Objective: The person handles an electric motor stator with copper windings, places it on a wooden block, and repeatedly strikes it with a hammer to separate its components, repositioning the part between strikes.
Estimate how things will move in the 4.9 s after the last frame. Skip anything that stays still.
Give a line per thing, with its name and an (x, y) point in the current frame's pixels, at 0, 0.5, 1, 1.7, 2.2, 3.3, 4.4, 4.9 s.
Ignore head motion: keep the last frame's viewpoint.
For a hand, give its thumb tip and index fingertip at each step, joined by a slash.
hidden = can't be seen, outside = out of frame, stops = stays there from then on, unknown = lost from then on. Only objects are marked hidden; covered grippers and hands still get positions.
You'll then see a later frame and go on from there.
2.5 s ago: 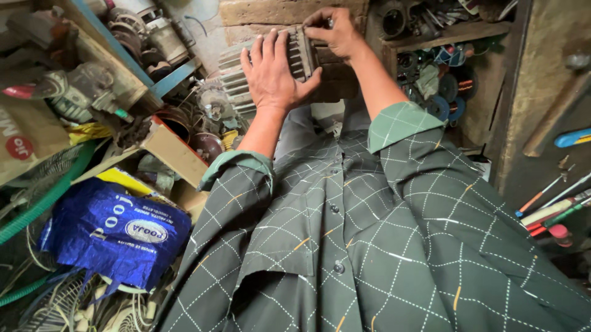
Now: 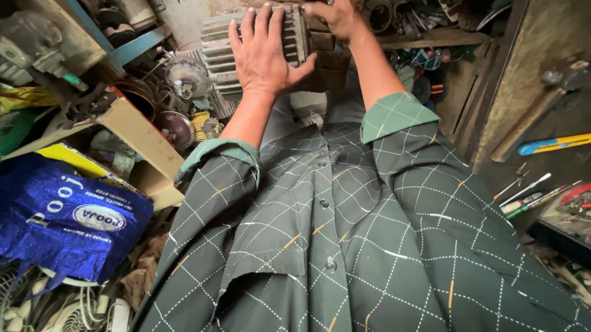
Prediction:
ribbed grey motor stator: (251, 51) (250, 50) (246, 49) (237, 41) (257, 51) (234, 24) (247, 13) (247, 16)
round metal motor end cover: (301, 37) (299, 35) (295, 37) (273, 43) (289, 51) (272, 17) (282, 15) hidden
small steel wrench: hidden hidden hidden (487, 192) (436, 151) (279, 81) (273, 78) (268, 75)
left hand: (312, 57)/(276, 7) (312, 56)/(275, 5) (306, 55)/(270, 5) (266, 18)/outside (274, 86)/outside (245, 28)/outside (262, 17)/outside (268, 13)/outside

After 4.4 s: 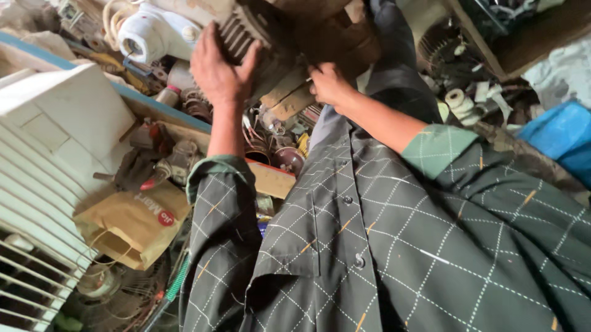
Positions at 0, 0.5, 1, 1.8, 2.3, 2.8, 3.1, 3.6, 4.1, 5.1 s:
ribbed grey motor stator: (248, 51) (249, 53) (247, 58) (247, 59) (247, 62) (247, 63) (245, 62) (242, 44) (233, 43) (234, 42)
round metal motor end cover: (272, 26) hidden hidden hidden hidden hidden hidden (270, 14) (265, 7) (265, 8)
small steel wrench: (311, 76) (310, 75) (311, 75) (312, 75) (312, 82) (320, 63) hidden hidden hidden (304, 6)
left hand: (258, 44)/(210, 23) (259, 37)/(214, 29) (259, 39)/(224, 38) (256, 40)/(223, 41) (255, 42)/(222, 44) (255, 43)/(221, 46) (253, 40)/(221, 45) (257, 24)/(212, 6) (257, 20)/(211, 2) (257, 17)/(212, 2)
right hand: (309, 63)/(307, 73) (307, 46)/(313, 43) (304, 47)/(307, 31) (317, 67)/(317, 50) (301, 71)/(300, 58) (317, 73)/(315, 48) (328, 57)/(324, 33) (287, 25)/outside (288, 28)/(282, 16) (289, 28)/(283, 11)

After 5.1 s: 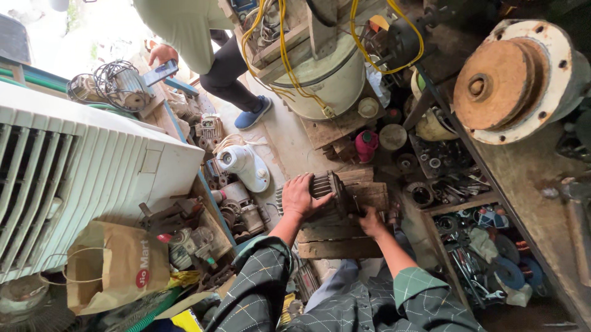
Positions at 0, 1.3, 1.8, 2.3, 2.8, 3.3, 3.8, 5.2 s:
small steel wrench: (358, 207) (360, 207) (362, 210) (361, 212) (361, 213) (357, 213) (356, 212) (413, 227)
left hand: (332, 195)/(311, 174) (332, 196)/(312, 175) (335, 199)/(312, 177) (335, 200)/(310, 178) (333, 200)/(309, 178) (324, 204)/(305, 182) stops
right hand: (343, 212)/(343, 202) (344, 213)/(346, 204) (349, 215)/(348, 207) (348, 219)/(348, 211) (347, 218)/(348, 211) (342, 216)/(353, 205) (344, 218)/(356, 202) (406, 231)/(408, 225)

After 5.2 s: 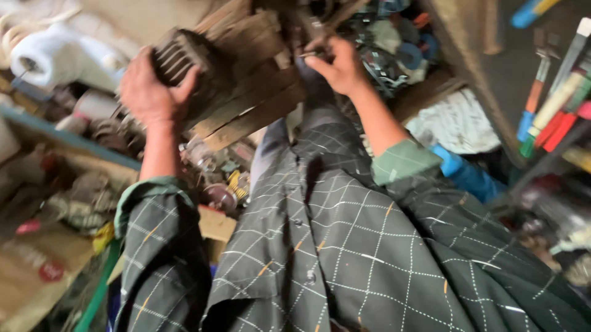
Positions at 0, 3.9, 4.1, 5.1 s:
ribbed grey motor stator: (175, 78) hidden hidden (203, 115)
round metal motor end cover: (208, 63) hidden hidden (336, 86)
small steel wrench: (314, 52) hidden hidden (538, 54)
green-handled screwdriver: (578, 97) (231, 156) (260, 140) (396, 83)
right hand: (307, 60)/(308, 51) (280, 129)/(263, 111) (297, 119)/(287, 104) (359, 72)/(370, 48)

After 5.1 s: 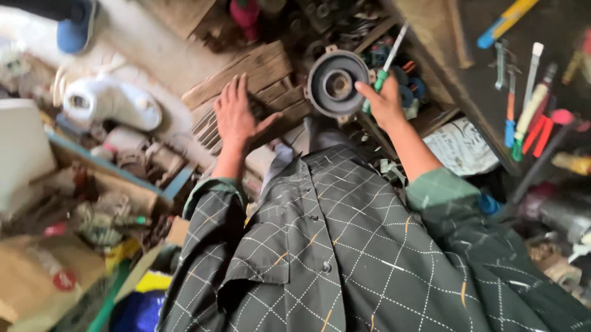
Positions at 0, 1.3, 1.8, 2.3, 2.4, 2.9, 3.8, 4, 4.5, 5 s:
ribbed grey motor stator: (224, 124) (225, 121) (224, 123) (237, 119) (242, 116) (257, 87) (316, 113) (398, 76) (484, 13) outside
round metal motor end cover: (338, 85) hidden (550, 18) hidden hidden hidden (568, 2) (568, 2) hidden hidden
green-handled screwdriver: (385, 68) hidden (569, 73) hidden hidden hidden (566, 54) (566, 54) hidden hidden
left hand: (279, 116)/(240, 74) (198, 150)/(198, 151) (207, 143)/(210, 145) (212, 135)/(219, 129) (215, 135)/(221, 128) (239, 113)/(244, 115) (306, 122)/(298, 112) (386, 82)/(374, 73) (494, 6)/(460, 9) outside

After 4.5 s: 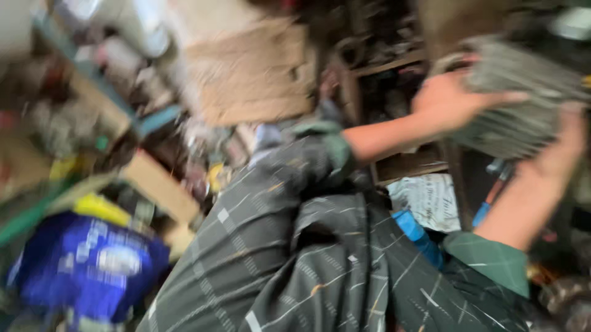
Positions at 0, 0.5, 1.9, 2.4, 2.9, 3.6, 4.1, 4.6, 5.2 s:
ribbed grey motor stator: (508, 100) (530, 89) hidden hidden hidden hidden hidden hidden (507, 91)
wooden plank stool: (249, 74) (249, 74) (254, 66) (207, 76) (190, 77) (166, 111) (148, 49) (135, 18) (137, 22)
left hand: (515, 103)/(487, 85) (548, 103)/(504, 71) (198, 106)/(227, 95) (165, 112)/(187, 96) (171, 88)/(182, 83) (135, 164)/(166, 139) (150, 135)/(163, 102) (141, 68)/(146, 69) (306, 71)/(328, 58)
right hand: (548, 98)/(539, 88) (586, 106)/(583, 94) (306, 52)/(295, 59) (279, 80)/(273, 78) (229, 80)/(231, 82) (266, 68)/(262, 78) outside/(205, 11) outside (534, 155)/(520, 150)

